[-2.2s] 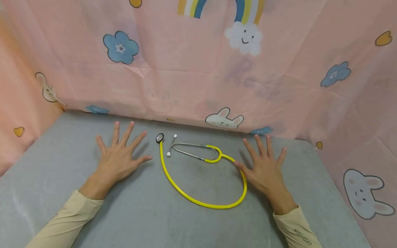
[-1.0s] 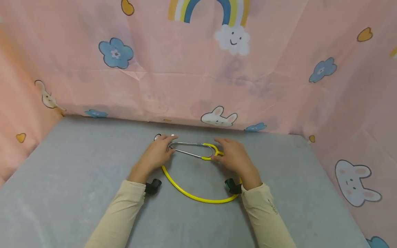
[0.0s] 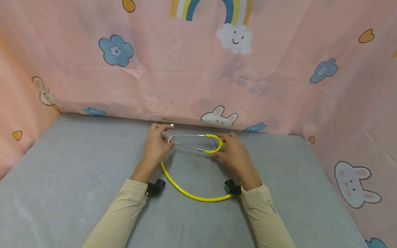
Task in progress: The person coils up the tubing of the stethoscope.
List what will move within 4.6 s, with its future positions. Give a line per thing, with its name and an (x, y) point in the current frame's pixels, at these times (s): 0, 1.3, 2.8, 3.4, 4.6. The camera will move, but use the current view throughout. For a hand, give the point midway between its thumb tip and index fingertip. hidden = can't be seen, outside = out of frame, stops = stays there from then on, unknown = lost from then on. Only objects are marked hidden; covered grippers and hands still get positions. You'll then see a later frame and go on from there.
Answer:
yellow stethoscope: (200, 153) (194, 137) (205, 148) (209, 160) (197, 123)
left hand: (180, 136) (169, 124) (176, 126) (190, 139) (181, 119)
right hand: (220, 145) (235, 139) (234, 134) (218, 139) (198, 139)

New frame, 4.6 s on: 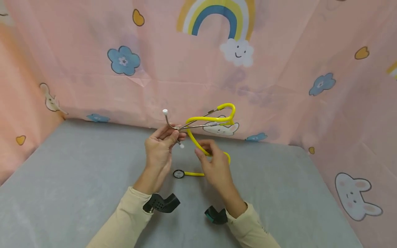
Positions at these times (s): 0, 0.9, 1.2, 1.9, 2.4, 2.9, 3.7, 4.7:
yellow stethoscope: (200, 131) (202, 150) (210, 158) (216, 160) (217, 166) (203, 139) (196, 145) (209, 174)
left hand: (185, 127) (191, 137) (196, 141) (207, 151) (204, 152) (188, 133) (194, 137) (202, 164)
right hand: (200, 147) (212, 146) (223, 143) (227, 142) (225, 143) (215, 145) (195, 158) (218, 150)

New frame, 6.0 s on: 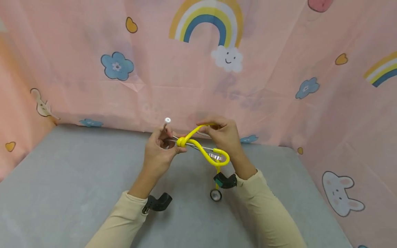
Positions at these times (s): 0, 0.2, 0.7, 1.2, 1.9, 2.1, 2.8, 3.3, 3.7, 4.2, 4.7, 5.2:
yellow stethoscope: (198, 147) (188, 136) (189, 140) (188, 143) (203, 160) (205, 155) (206, 156) (180, 129) (175, 130) (186, 141) (194, 152) (204, 164)
left hand: (187, 142) (179, 134) (180, 135) (191, 141) (201, 147) (201, 141) (196, 150) (173, 131) (168, 129) (178, 131) (194, 148) (198, 158)
right hand: (204, 127) (195, 127) (181, 153) (197, 153) (210, 143) (211, 141) (208, 144) (192, 153) (185, 161) (193, 161) (205, 153) (212, 150)

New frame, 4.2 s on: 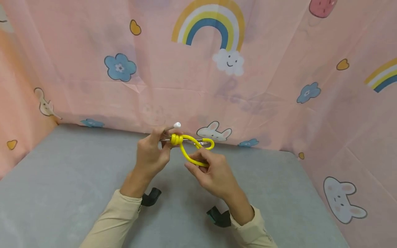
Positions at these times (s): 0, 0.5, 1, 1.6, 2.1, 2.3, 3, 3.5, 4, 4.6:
yellow stethoscope: (186, 142) (194, 153) (204, 166) (205, 164) (192, 143) (186, 137) (170, 123) (169, 129) (190, 149) (202, 163)
left hand: (179, 132) (194, 149) (198, 160) (198, 157) (186, 142) (179, 136) (160, 124) (166, 127) (189, 143) (197, 156)
right hand: (194, 163) (206, 154) (212, 152) (213, 147) (207, 146) (200, 150) (191, 150) (182, 163) (204, 153) (216, 145)

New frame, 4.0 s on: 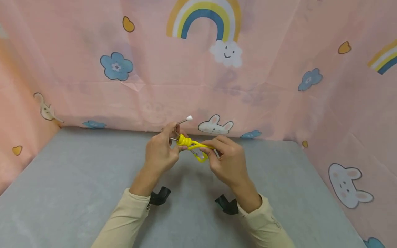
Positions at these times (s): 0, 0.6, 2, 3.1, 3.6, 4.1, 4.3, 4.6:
yellow stethoscope: (191, 145) (204, 158) (188, 130) (186, 133) (180, 131) (184, 130) (186, 131) (188, 131)
left hand: (190, 139) (199, 151) (179, 129) (179, 132) (175, 131) (178, 133) (180, 134) (182, 135)
right hand: (205, 148) (217, 140) (201, 144) (201, 151) (194, 156) (201, 143) (205, 142) (210, 139)

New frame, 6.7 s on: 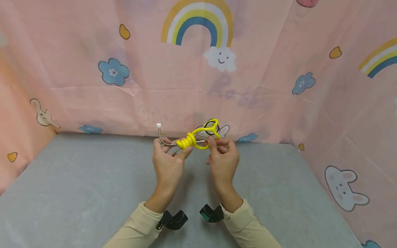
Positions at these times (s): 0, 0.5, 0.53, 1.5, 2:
yellow stethoscope: (193, 138) (187, 135) (187, 135) (188, 144) (186, 156)
left hand: (188, 144) (181, 140) (181, 139) (181, 142) (179, 155)
right hand: (217, 140) (219, 139) (219, 138) (211, 145) (207, 156)

